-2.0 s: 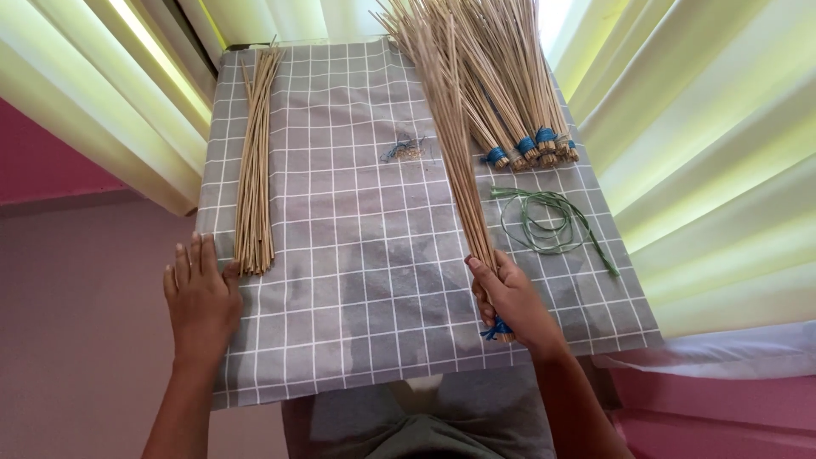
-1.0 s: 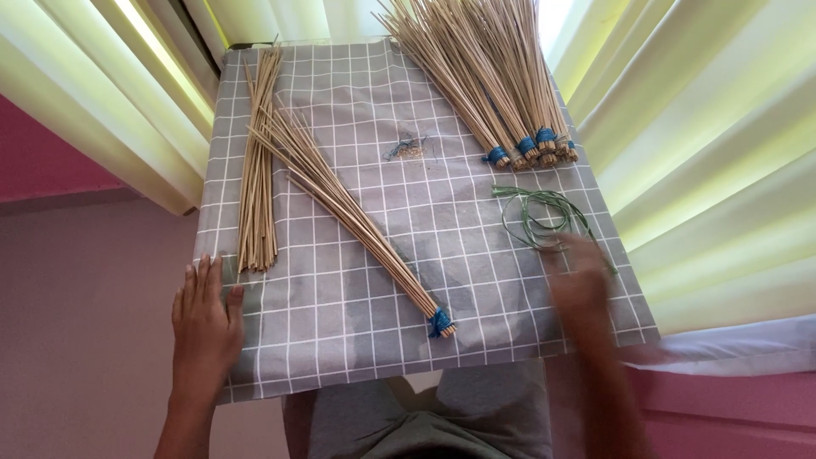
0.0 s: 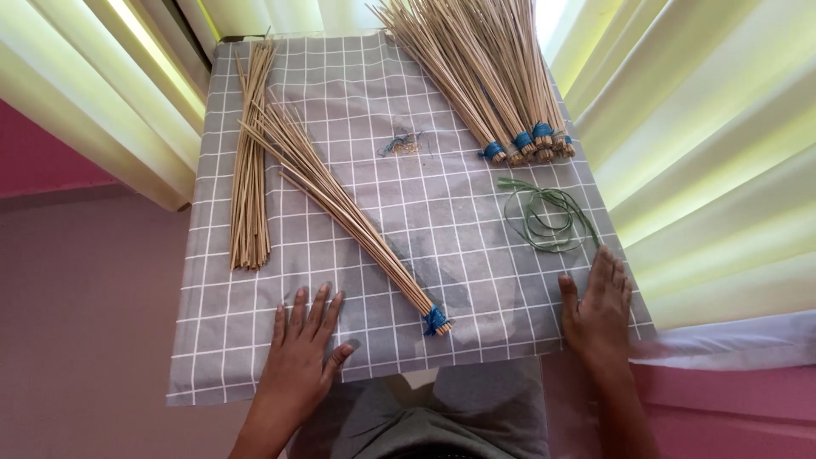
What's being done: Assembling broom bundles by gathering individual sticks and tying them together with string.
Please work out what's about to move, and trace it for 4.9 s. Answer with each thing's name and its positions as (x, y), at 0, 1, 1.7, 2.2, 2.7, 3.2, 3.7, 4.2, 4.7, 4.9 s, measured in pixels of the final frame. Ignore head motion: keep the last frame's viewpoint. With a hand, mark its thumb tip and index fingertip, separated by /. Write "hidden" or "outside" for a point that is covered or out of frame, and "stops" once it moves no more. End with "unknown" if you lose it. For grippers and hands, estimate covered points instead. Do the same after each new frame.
bundle of thin broom sticks: (347, 214) (365, 208) (349, 146) (359, 151) (284, 138) (195, 167) (216, 157) (212, 157) (318, 170) (344, 162)
blue string: (435, 320) (447, 355) (398, 311) (384, 314) (397, 275) (396, 260) (443, 258) (487, 267) (463, 247) (463, 247)
left hand: (354, 346)/(340, 294) (370, 244)/(381, 282) (385, 175)/(392, 198) (380, 175)/(393, 198) (325, 156)/(339, 178) (268, 173)/(298, 197) (317, 183)/(347, 208) (281, 175)/(306, 207) (360, 206)/(372, 237) (393, 206)/(402, 239)
right hand: (566, 277)/(604, 248) (412, 293)/(423, 286) (413, 297)/(402, 285) (405, 309)/(396, 307) (417, 287)/(414, 283) (433, 267)/(417, 266) (416, 249)/(403, 226) (482, 282)/(472, 252) (493, 257)/(469, 207) (402, 293)/(398, 292)

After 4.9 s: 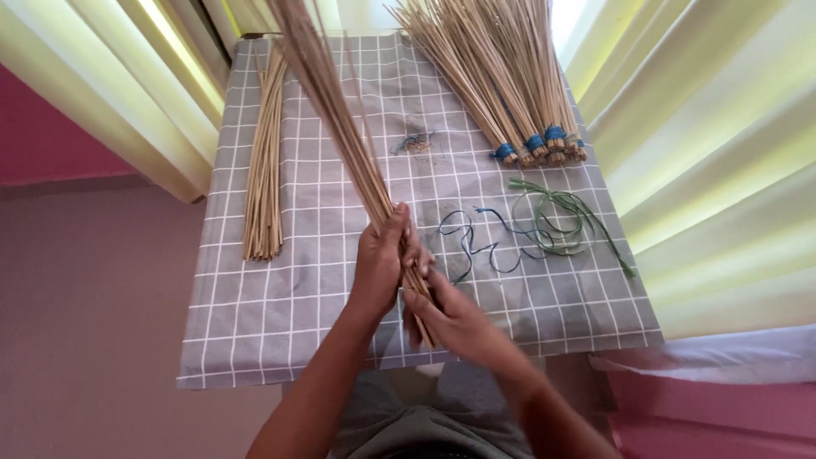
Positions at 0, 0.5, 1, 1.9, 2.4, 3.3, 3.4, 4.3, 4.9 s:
bundle of thin broom sticks: (357, 159) (315, 147) (269, 138) (274, 145) hidden hidden hidden hidden hidden
bundle of thin broom sticks: (462, 83) (462, 83) (462, 83) (462, 83) (462, 83) (467, 77) (469, 75) (372, 124) (385, 135)
pile of loose sticks: (265, 156) (265, 156) (265, 156) (271, 143) (278, 140) (268, 150) stops
blue string: (505, 152) (505, 152) (505, 152) (505, 152) (505, 152) hidden hidden (416, 292) (392, 301)
left hand: (403, 204)/(410, 237) (340, 187)/(341, 202) (277, 152)/(265, 165) (283, 152)/(257, 132) (292, 151)/(263, 128) (393, 240)/(395, 223) (397, 241)/(399, 225) (410, 178)/(411, 190) (413, 188)/(409, 192)
right hand: (409, 290)/(405, 288) (363, 278)/(360, 257) (387, 278)/(381, 268) (382, 279)/(378, 270) (408, 264)/(396, 254) (488, 130)/(512, 106) (491, 123)/(511, 100) (445, 250)/(432, 247) (407, 305)/(401, 298)

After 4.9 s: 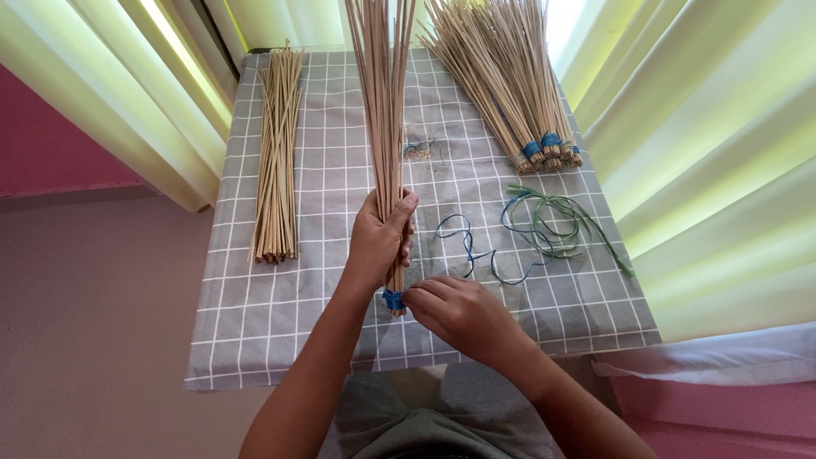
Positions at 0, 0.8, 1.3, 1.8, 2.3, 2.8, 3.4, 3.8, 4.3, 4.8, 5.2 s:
bundle of thin broom sticks: (386, 143) (326, 142) (283, 144) (292, 150) (325, 154) (362, 152) (297, 135) (281, 139) (288, 149) hidden hidden
pile of loose sticks: (278, 159) (278, 159) (278, 159) (278, 159) (278, 159) (278, 159) (278, 159) (278, 159) (287, 146) (304, 148) (307, 147)
blue string: (394, 300) (410, 284) (416, 325) (670, 85) (447, 276) (447, 248) stops
left hand: (413, 193)/(410, 197) (364, 172)/(372, 179) (326, 165)/(330, 178) (336, 188)/(335, 198) (359, 197)/(362, 215) (399, 202)/(404, 221) (322, 165)/(315, 173) (303, 161)/(284, 172) (315, 170)/(279, 158) (288, 147)/(279, 153) (286, 140)/(277, 144)
right hand: (409, 305)/(403, 298) (428, 280)/(420, 279) (410, 307)/(406, 317) (751, 13)/(668, 35) (460, 260)/(460, 245) (396, 287)/(395, 275) (340, 277)/(350, 245) (341, 290)/(339, 278) stops

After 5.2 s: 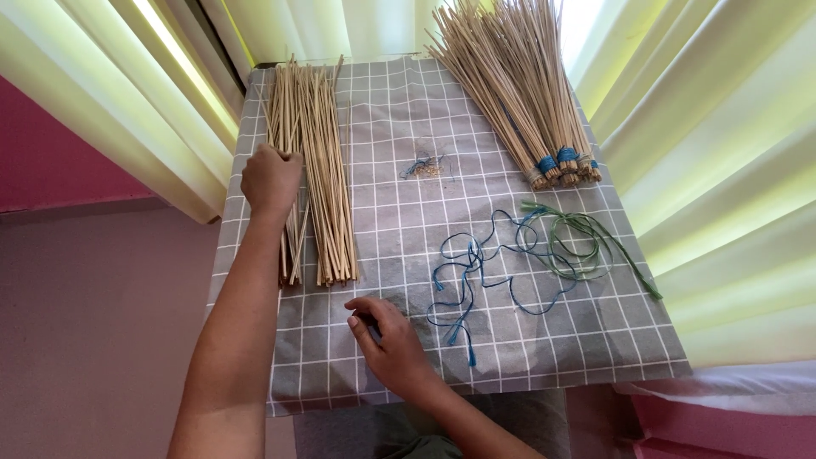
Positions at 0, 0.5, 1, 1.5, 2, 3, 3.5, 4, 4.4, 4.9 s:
left hand: (293, 157)/(284, 161) (321, 159)/(315, 154) (351, 177)/(279, 150) (304, 170)/(283, 149) (322, 177)/(291, 148) (320, 178)/(306, 148) (313, 172)/(299, 169) (305, 174)/(288, 176) (341, 298)/(321, 247) (347, 297)/(334, 245)
right hand: (352, 320)/(346, 307) (352, 320)/(347, 308) (352, 320)/(346, 307) (353, 321)/(346, 307) (353, 321)/(346, 307) (378, 301)/(365, 299) (397, 297)/(382, 296) (440, 273)/(422, 268) (437, 291)/(420, 289) (449, 293)/(432, 292)

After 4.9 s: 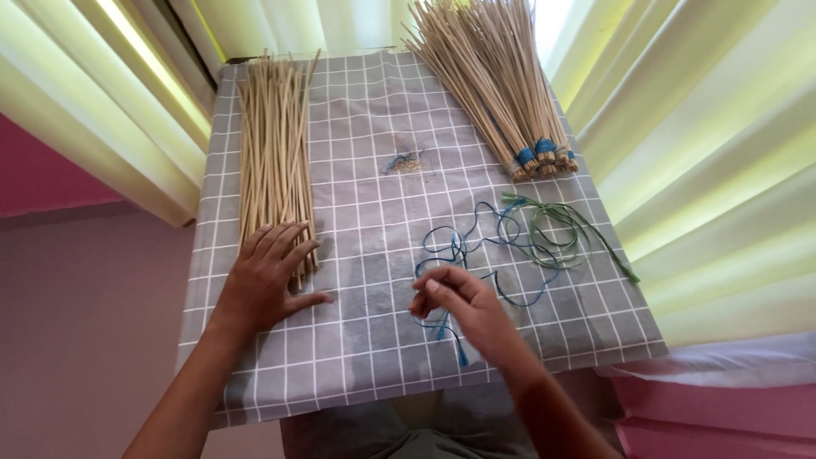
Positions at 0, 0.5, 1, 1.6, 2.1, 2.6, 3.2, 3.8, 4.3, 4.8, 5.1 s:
bundle of thin broom sticks: (523, 80) (528, 68) (540, 55) (407, 159) (369, 158) (371, 159) (373, 162) (375, 164) (348, 163) (327, 157) (321, 161)
blue string: (544, 147) hidden hidden (451, 310) (404, 290) (390, 292) (386, 294) (385, 295) (394, 283) (420, 280) (415, 304)
left hand: (332, 295)/(317, 243) (326, 271)/(320, 245) (329, 269)/(319, 239) (418, 202)/(445, 182) (392, 186)/(400, 203) (390, 188)/(399, 204) (387, 186)/(399, 201) (388, 188)/(399, 202) (365, 181)/(376, 191) (371, 185)/(378, 197) (362, 176)/(365, 183)
right hand: (434, 286)/(418, 287) (538, 114)/(555, 115) (545, 107)/(564, 106) (444, 250)/(429, 247) (416, 278)/(402, 264) (407, 300)/(398, 291) (405, 291)/(398, 285) (397, 299)/(392, 295) (422, 278)/(420, 273) (444, 246)/(409, 259) (424, 272)/(403, 281)

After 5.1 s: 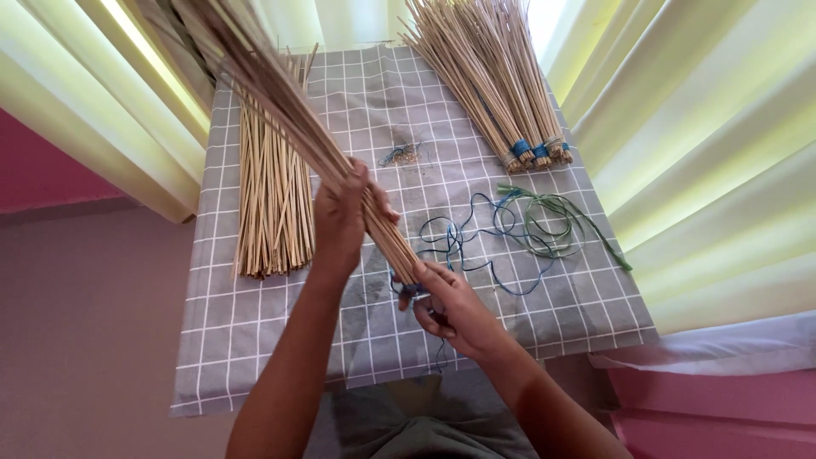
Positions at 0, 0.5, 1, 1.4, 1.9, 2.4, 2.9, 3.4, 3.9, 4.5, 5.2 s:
bundle of thin broom sticks: (319, 150) (239, 166) (261, 183) (288, 190) (362, 181) (299, 163) (262, 147) (269, 151) hidden hidden hidden
blue string: (411, 289) (573, 164) (490, 155) (409, 294) (405, 280) stops
left hand: (359, 167)/(362, 174) (293, 186)/(315, 213) (322, 228)/(336, 239) (339, 228)/(348, 245) (405, 235)/(408, 244) (324, 176)/(320, 197) (285, 166)/(272, 183) (289, 170)/(262, 161) (281, 156)/(255, 160) (286, 170)/(267, 152) (308, 169)/(275, 152)
right hand: (420, 261)/(400, 271) (570, 110)/(549, 132) (502, 94)/(491, 97) (423, 280)/(402, 257) (378, 314)/(391, 312) (341, 297)/(347, 268) (337, 309)/(329, 298) (335, 306)/(328, 297) (325, 254)/(326, 245) (304, 237)/(308, 220) (313, 237)/(320, 226)

